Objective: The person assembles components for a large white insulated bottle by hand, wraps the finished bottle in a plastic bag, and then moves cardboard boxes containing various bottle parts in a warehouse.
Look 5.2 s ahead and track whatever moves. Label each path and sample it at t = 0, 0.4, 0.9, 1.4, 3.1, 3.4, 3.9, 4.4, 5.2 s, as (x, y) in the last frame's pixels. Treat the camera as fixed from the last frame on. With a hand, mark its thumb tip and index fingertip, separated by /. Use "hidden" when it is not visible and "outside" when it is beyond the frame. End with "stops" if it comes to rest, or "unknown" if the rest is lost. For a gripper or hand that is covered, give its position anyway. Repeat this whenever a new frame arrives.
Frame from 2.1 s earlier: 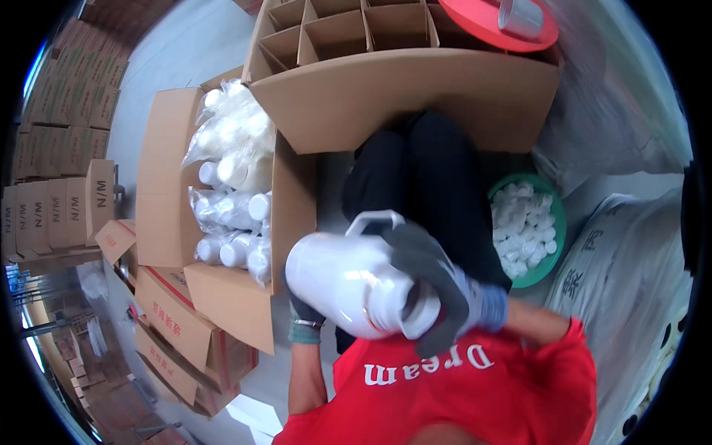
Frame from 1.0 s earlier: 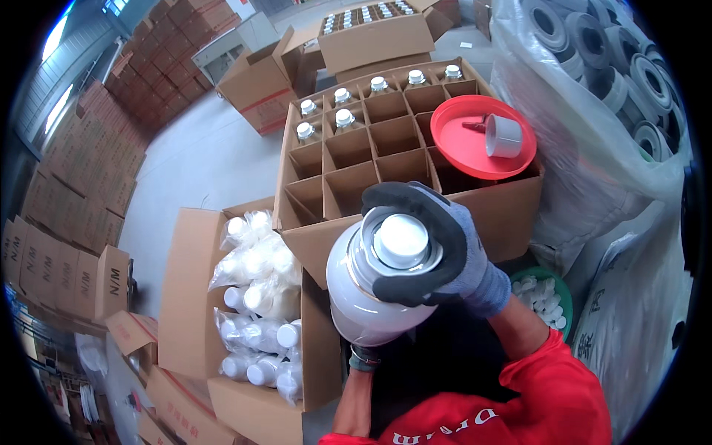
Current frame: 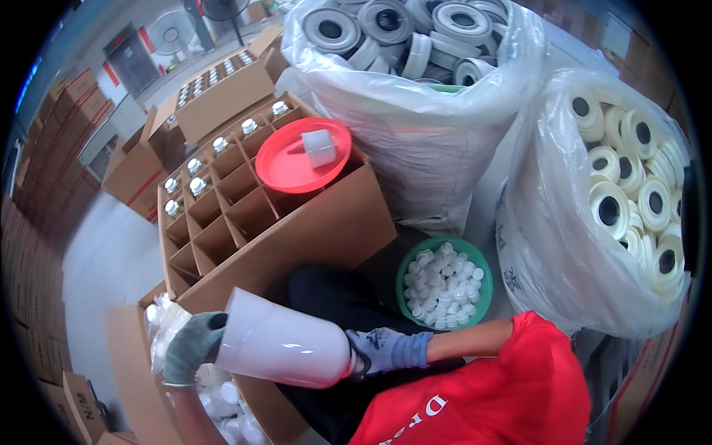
white thermos body with handle: (285, 343) (332, 371) (322, 363) (313, 367) (313, 367) (316, 373) (327, 374) (374, 383) (339, 332)
silver glass liner: (287, 318) (304, 338) (296, 340) (297, 344) (297, 344) hidden hidden hidden hidden
white threaded base with black center: hidden hidden hidden (225, 243) (267, 323) (288, 339) (315, 335) (404, 342) (403, 292)
left hand: (230, 330)/(229, 321) (311, 344)/(306, 335) (298, 317)/(299, 290) (192, 269)/(225, 236) (279, 359)/(254, 315) (295, 375)/(279, 328) (274, 354)/(263, 330) (338, 380)/(344, 373) (297, 353)/(301, 342)
right hand: (353, 376)/(349, 344) (375, 54)/(375, 28) (418, 6)/outside (270, 227)/(235, 220) (290, 274)/(289, 277) (287, 318)/(275, 312) (326, 326)/(307, 313) (392, 338)/(366, 329) (366, 252)/(353, 271)

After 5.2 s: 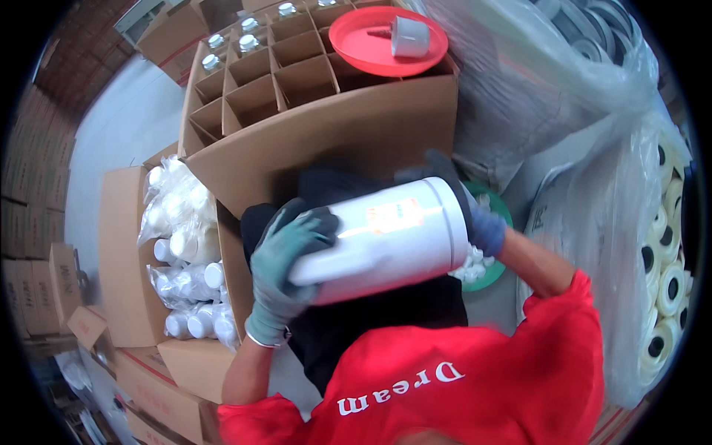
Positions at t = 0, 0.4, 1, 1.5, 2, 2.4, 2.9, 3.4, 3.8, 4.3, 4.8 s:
white thermos body with handle: (373, 243) (365, 247) (368, 216) (360, 204) (293, 187) (239, 130) (223, 132) (291, 261) (278, 256) (280, 233) (332, 281)
white threaded base with black center: (451, 222) (431, 207) (438, 197) (428, 178) (300, 109) (175, 109) (131, 116) (325, 224) (314, 224) (339, 197) (349, 343)
white cup lid: (409, 38) (409, 38) (409, 38) (409, 38) (409, 38) (368, 95) (348, 162) hidden hidden hidden (316, 178)
red two-pronged T wrench: (378, 33) (378, 33) (378, 33) (378, 33) (378, 33) (378, 33) (378, 33) (375, 38) (350, 204) (351, 155) (405, 40)
left hand: (316, 254)/(326, 241) (295, 242)/(304, 223) (334, 245)/(335, 221) (309, 223)/(316, 205) (229, 231)/(235, 212) (278, 177)/(256, 156) (306, 190)/(278, 174) (219, 269)/(223, 254) (232, 247)/(235, 239) (218, 248)/(214, 229) (346, 264)/(334, 211)
right hand: (428, 163)/(404, 178) (422, 167)/(403, 138) (423, 146)/(397, 154) (409, 146)/(386, 145) (320, 74)/(317, 34) (383, 119)/(333, 67) (373, 119)/(329, 142) (380, 38)/(386, 31) (343, 202)/(318, 200) (338, 179)/(338, 178) (405, 33)/(401, 24)

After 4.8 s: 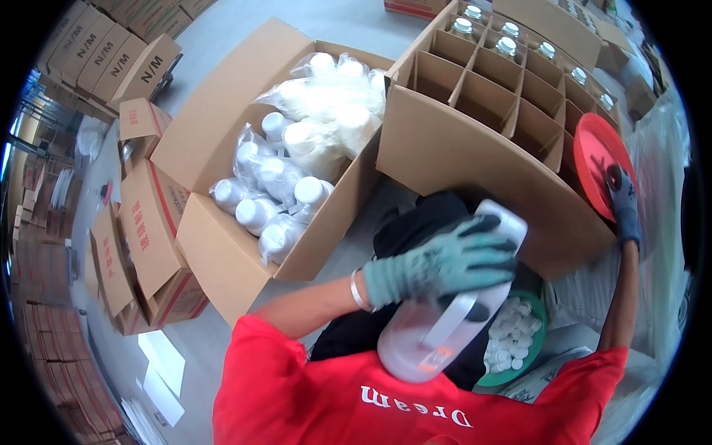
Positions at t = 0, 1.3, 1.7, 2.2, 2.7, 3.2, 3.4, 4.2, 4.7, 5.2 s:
white thermos body with handle: (443, 311) (439, 321) (439, 321) (444, 326) (430, 319) (277, 175) (291, 168) (325, 171) (330, 159) (330, 159)
white cup lid: (501, 226) (469, 254) (469, 254) (474, 262) (451, 245) (205, 204) (267, 154) (318, 163) (318, 155) hidden
red two-pronged T wrench: (607, 178) (596, 168) stops
clear plastic bag: hidden (468, 137) (465, 166) (441, 271) (441, 298) (265, 180) (280, 165) (326, 167) (334, 156) (334, 156)
white thermos body with handle: (317, 200) (317, 200) (317, 200) (317, 200) (317, 200) (316, 204) (315, 206) (313, 211) (317, 210) (289, 181)
white cup lid: (309, 191) (309, 191) (309, 191) (309, 191) (309, 191) (309, 196) (308, 198) (307, 204) (313, 205) (289, 141)
left hand: (477, 316)/(510, 276) (417, 148)/(424, 109) (429, 146)/(436, 130) (390, 373)/(419, 370) (400, 303)/(403, 269) (284, 227)/(279, 210) (294, 191)/(286, 190) (303, 221)/(297, 219) (297, 224)/(300, 217) (266, 192)/(271, 194)
right hand: (612, 173)/(614, 163) (548, 93)/(533, 91) (503, 187)/(513, 154) (484, 300)/(500, 283) (445, 384)/(449, 365) (351, 151)/(344, 132) (346, 165)/(346, 149) (332, 181)/(335, 167) (356, 230)/(354, 205) (376, 228)/(379, 200)

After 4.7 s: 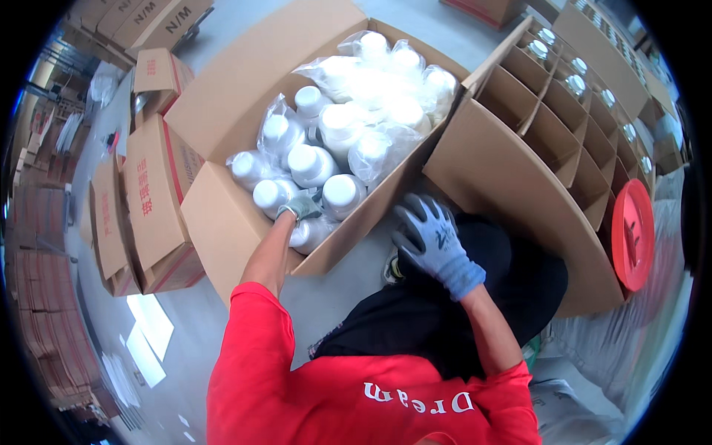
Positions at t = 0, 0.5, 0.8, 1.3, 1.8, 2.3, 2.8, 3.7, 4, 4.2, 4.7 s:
white thermos body with handle: (345, 198) (337, 175) (473, 186) (471, 292) (514, 304) (527, 284) (505, 347) (420, 349) (445, 326) (485, 304) (524, 307)
white cup lid: (340, 191) (341, 126) (513, 225) (634, 253) stops
silver glass liner: (646, 165) (646, 165) (646, 165) (646, 165) (640, 162) (649, 158) (620, 206) (438, 364) (462, 310) (504, 276) (540, 295)
left hand: (320, 209)/(323, 201) (304, 179)/(309, 182) (416, 237)/(407, 228) (418, 332)/(428, 308) (509, 313)/(513, 291) (496, 263)/(499, 272) (562, 181)/(545, 131) (345, 310)/(353, 275) (370, 287)/(379, 250) (389, 295)/(402, 261) (419, 283)/(431, 250)
right hand: (398, 241)/(400, 213) (422, 245)/(431, 216) (479, 264)/(563, 187) (624, 261)/(652, 241) (638, 156)/(647, 153) (655, 149)/(663, 146) (638, 261)/(644, 233) (445, 425)/(496, 353) (482, 400)/(536, 336) (532, 373)/(596, 306) (573, 390)/(632, 333)

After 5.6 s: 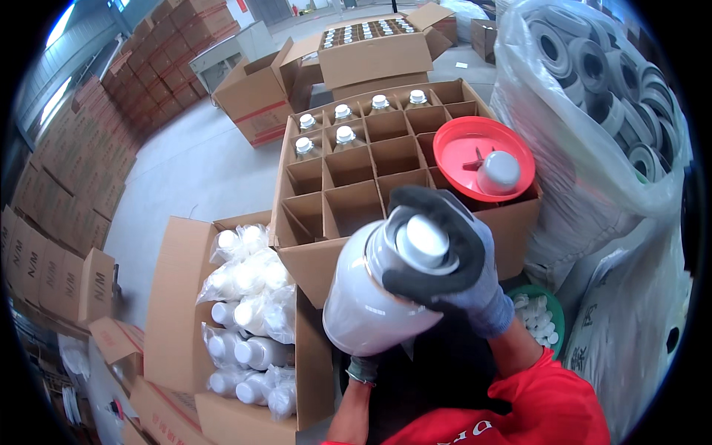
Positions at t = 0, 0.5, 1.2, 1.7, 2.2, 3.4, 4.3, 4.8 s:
white thermos body with handle: (380, 289) (378, 314) (438, 366) (442, 385) (433, 393) stops
silver glass liner: (423, 241) (415, 301) (434, 336) (435, 353) (438, 372) (438, 372) (438, 372) hidden
white threaded base with black center: hidden hidden hidden (605, 116) (441, 253) (379, 282) (421, 300) (422, 354)
left hand: (387, 337)/(374, 317) (379, 348)/(369, 329) (413, 348)/(419, 305) (411, 352)/(420, 321) (411, 272)/(446, 239) (352, 315)/(360, 275) (433, 346)/(408, 297) (409, 395)/(422, 346)
right hand: (387, 282)/(409, 200) (344, 336)/(324, 232) (475, 345)/(485, 325) (612, 122)/(606, 104) (492, 303)/(479, 268) (413, 308)/(414, 260) (423, 312)/(405, 285) (430, 333)/(415, 313)

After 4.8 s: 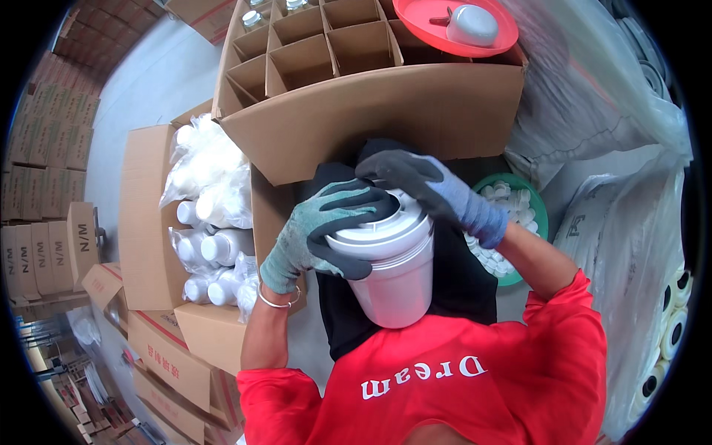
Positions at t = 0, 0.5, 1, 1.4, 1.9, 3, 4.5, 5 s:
white thermos body with handle: (392, 280) (393, 278) (417, 311) (412, 313) (402, 314) (441, 265) (437, 252) (361, 187)
white threaded base with black center: (378, 222) (409, 234) (479, 283) (481, 289) (463, 292) (500, 230) (498, 223) (341, 96)
left hand: (365, 277)/(378, 211) (341, 223)/(340, 194) (368, 285)/(377, 279) (362, 287)/(371, 281) (368, 288)/(378, 282) (349, 237)/(355, 217) (344, 236)/(347, 222) (343, 232)/(333, 206)
right hand: (387, 196)/(367, 170) (435, 285)/(413, 230) (483, 272)/(470, 236) (483, 304)/(468, 237) (463, 338)/(446, 265) (512, 249)/(475, 181) (488, 211)/(456, 166) (458, 29)/outside

